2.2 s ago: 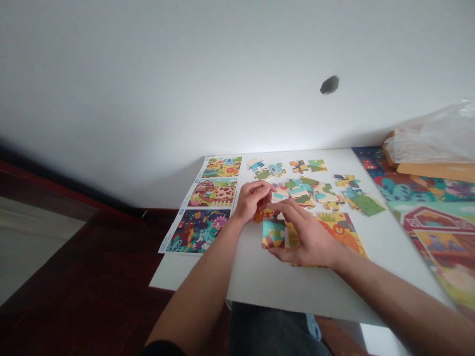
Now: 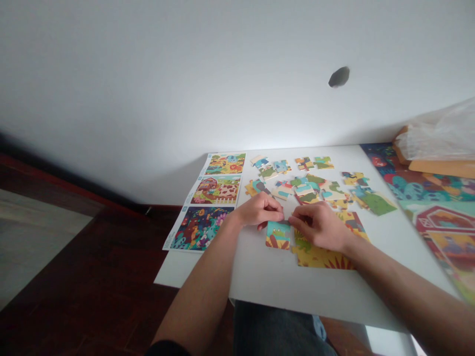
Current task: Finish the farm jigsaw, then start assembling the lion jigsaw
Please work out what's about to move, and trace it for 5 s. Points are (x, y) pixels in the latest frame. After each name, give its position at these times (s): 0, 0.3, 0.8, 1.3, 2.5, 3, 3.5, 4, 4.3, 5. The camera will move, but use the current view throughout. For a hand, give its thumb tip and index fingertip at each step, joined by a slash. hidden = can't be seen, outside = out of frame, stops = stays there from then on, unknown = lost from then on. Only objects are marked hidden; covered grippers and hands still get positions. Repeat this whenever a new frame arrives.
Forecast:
teal jigsaw piece with red and yellow leaves: (278, 235) (270, 230) (271, 233) (270, 233) (270, 234) (274, 239) (274, 243) (273, 241) (273, 237) (271, 234)
left hand: (285, 218)/(280, 225) (279, 214)/(271, 220) (278, 217)/(279, 219) (275, 204)/(270, 214) (277, 226)/(277, 222) (280, 230)/(279, 227) (283, 231)/(278, 229) (284, 228)/(278, 227) (283, 226)/(278, 225) (282, 222)/(275, 223)
right hand: (292, 220)/(303, 231) (306, 226)/(312, 228) (304, 224)/(310, 226) (305, 223)/(309, 226) (302, 222)/(293, 221) (298, 215)/(298, 210) stops

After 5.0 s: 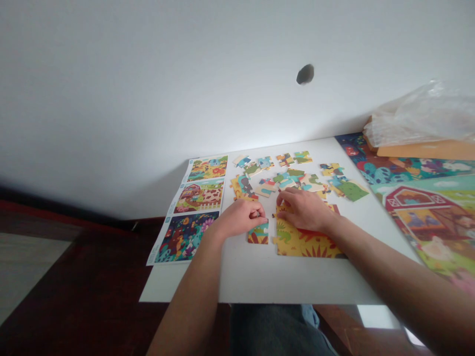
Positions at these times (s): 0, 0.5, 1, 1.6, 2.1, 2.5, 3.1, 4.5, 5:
teal jigsaw piece with red and yellow leaves: (258, 233) (259, 233) (251, 227) stops
left hand: (266, 221)/(261, 222) (265, 221)/(262, 222) (257, 214)/(257, 217) (255, 200)/(258, 194) (254, 197)/(259, 188) (254, 197)/(260, 188) (242, 194)/(244, 176) (257, 200)/(269, 192) (264, 194)/(271, 187)
right hand: (280, 212)/(281, 206) (280, 212)/(281, 206) (280, 211)/(280, 206) (306, 184)/(311, 172) (298, 187)/(301, 172) (301, 186)/(301, 167) (311, 178)/(309, 167) (285, 194)/(281, 186) (303, 180)/(302, 169)

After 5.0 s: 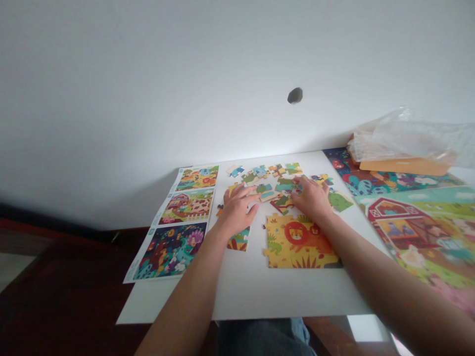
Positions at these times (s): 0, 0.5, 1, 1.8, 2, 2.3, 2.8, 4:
green bush jigsaw piece: (339, 202) (338, 201) (336, 200) (315, 190) (298, 195) stops
left hand: (256, 204)/(263, 197) (268, 205)/(273, 198) (267, 206)/(273, 198) (269, 205)/(273, 197) (270, 207)/(274, 197) (266, 206)/(272, 199) (265, 204)/(272, 199) (252, 190)/(255, 192)
right hand: (294, 190)/(293, 180) (327, 184)/(319, 177) (335, 185)/(337, 178) (318, 179)/(319, 185) (305, 189)/(303, 191) (308, 191)/(304, 191) (311, 188)/(307, 186) unknown

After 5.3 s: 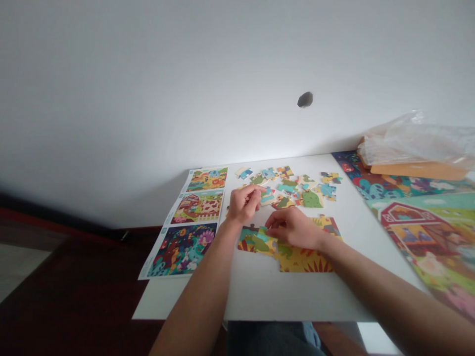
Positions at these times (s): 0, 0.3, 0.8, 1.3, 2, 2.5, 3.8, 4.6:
teal jigsaw piece with red and yellow leaves: (247, 239) (247, 239) (247, 239) (247, 239) (248, 233) (249, 231) (246, 235) (241, 252)
green and yellow crocodile jigsaw piece: (263, 242) (265, 256) (267, 257) stops
left hand: (261, 192)/(266, 193) (262, 193)/(267, 194) (263, 195)/(267, 198) (263, 197)/(267, 199) (261, 216)/(260, 221) (253, 200)/(251, 208) (256, 195)/(256, 199) (235, 258)/(245, 247)
right hand: (269, 232)/(268, 231) (268, 243)/(265, 241) (275, 239)/(273, 239) (268, 259)/(266, 243) (271, 251)/(269, 244) (262, 243)/(257, 235) (263, 249)/(252, 230) (265, 246)/(257, 218)

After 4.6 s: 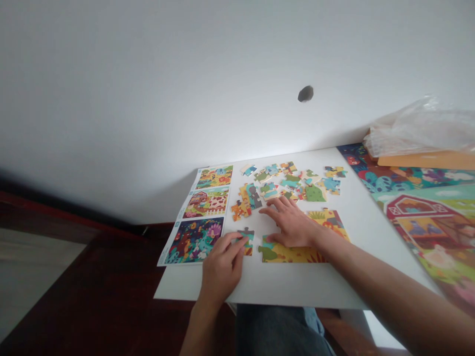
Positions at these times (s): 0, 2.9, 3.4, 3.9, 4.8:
left hand: (241, 249)/(250, 239) (251, 186)/(245, 184) (252, 194)/(252, 186) (242, 201)/(254, 190) (256, 195)/(255, 181)
right hand: (268, 239)/(260, 212) (290, 196)/(282, 192) (281, 205)/(275, 200) (282, 208)/(272, 198) (282, 199)/(275, 190)

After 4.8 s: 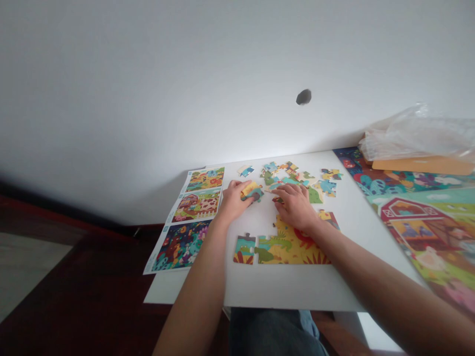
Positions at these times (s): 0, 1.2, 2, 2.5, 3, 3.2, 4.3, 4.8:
teal jigsaw piece with red and yellow leaves: (244, 250) (244, 250) (244, 250) (244, 250) (244, 250) (249, 249) (250, 215) (252, 219)
yellow, teal and gray jigsaw piece: (252, 192) (263, 203) (263, 203) (261, 206) (260, 208) (261, 208) (261, 208) (258, 197)
left hand: (253, 197)/(251, 182) (254, 203)/(271, 191) (257, 200)/(270, 193) (256, 203)/(267, 203) (254, 223)/(267, 213) (246, 239)/(259, 216) (248, 210)/(251, 193) (258, 210)/(259, 193)
right hand: (278, 201)/(271, 192) (274, 202)/(269, 195) (273, 202)/(270, 195) (282, 207)/(274, 194) (283, 209)/(277, 193) (283, 209)/(277, 193) (294, 196)/(294, 185) (277, 203)/(283, 194)

